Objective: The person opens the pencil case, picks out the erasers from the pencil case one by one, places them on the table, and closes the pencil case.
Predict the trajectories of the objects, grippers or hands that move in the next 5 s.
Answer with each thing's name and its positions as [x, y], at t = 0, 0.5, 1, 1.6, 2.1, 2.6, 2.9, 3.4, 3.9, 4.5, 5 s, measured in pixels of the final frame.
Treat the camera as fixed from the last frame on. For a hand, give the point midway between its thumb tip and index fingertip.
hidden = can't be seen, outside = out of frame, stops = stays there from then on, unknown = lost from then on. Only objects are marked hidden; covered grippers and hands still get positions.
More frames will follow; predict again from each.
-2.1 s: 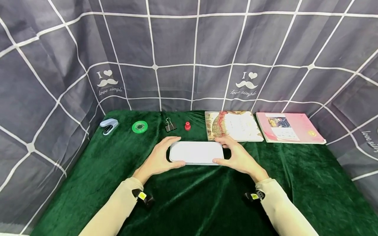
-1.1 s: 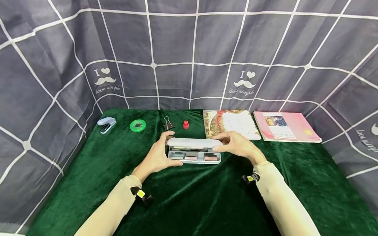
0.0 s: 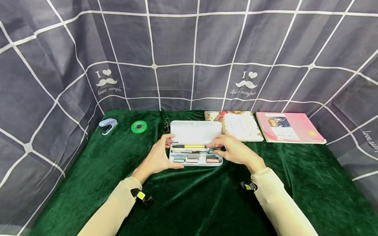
blue-grey rectangular eraser: [212, 150] [212, 149] [226, 136] [252, 146] [255, 153] stops
light blue eraser with rounded corner: [215, 151] [215, 151] [215, 151] [215, 151] [215, 151] [215, 151] [215, 151] [214, 151] [248, 150] [259, 165] [259, 165]
right hand: [212, 149] [215, 150] [229, 137] [256, 147] [254, 156] [245, 141] [221, 144] [217, 150] [251, 150] [260, 166] [252, 156]

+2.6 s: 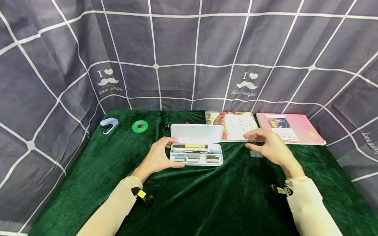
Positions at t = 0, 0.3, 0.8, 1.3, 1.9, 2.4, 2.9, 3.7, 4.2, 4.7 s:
light blue eraser with rounded corner: [215, 151] [215, 151] [214, 151] [249, 150] [259, 165] stops
black eraser: [213, 157] [213, 157] [213, 157] [213, 157] [213, 157] [213, 157] [213, 157] [212, 157] [232, 142] [236, 152]
right hand: [245, 142] [222, 145] [218, 150] [251, 150] [260, 166] [252, 156] [215, 150] [212, 158] [233, 144] [235, 153]

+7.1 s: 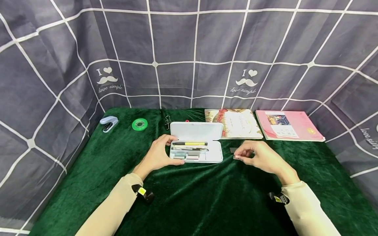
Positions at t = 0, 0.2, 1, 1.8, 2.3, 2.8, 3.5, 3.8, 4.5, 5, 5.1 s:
grey eraser: [194, 153] [194, 153] [194, 153] [193, 153] [196, 150] [246, 146] [264, 176] stops
right hand: [238, 158] [237, 162] [237, 162] [195, 152] [199, 149] [249, 148] [263, 178] [263, 181] [212, 147] [192, 158] [191, 159]

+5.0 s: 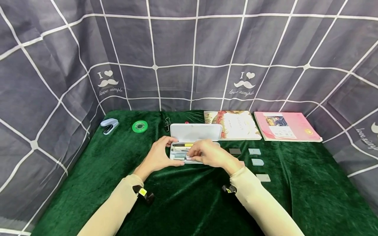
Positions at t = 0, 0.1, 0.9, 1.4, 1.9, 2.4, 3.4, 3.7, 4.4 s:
pale pink eraser: [191, 159] [191, 159] [227, 147] [262, 173] [268, 190] [270, 194] stops
right hand: [192, 159] [191, 159] [230, 149] [265, 174] [269, 193] [269, 197] [195, 145] [182, 151] [186, 151]

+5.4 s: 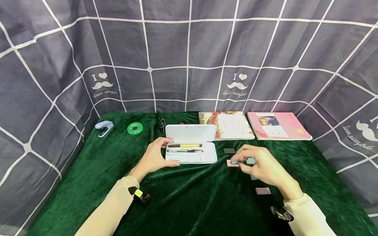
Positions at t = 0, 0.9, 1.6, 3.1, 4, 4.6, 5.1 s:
blue rounded eraser: [236, 161] [235, 178] stops
pale green eraser: [175, 158] [175, 158] [175, 158] [181, 152] [244, 181] [241, 193] [242, 193]
right hand: [238, 162] [235, 180] [195, 148] [183, 153] [245, 183] [241, 196] [233, 148]

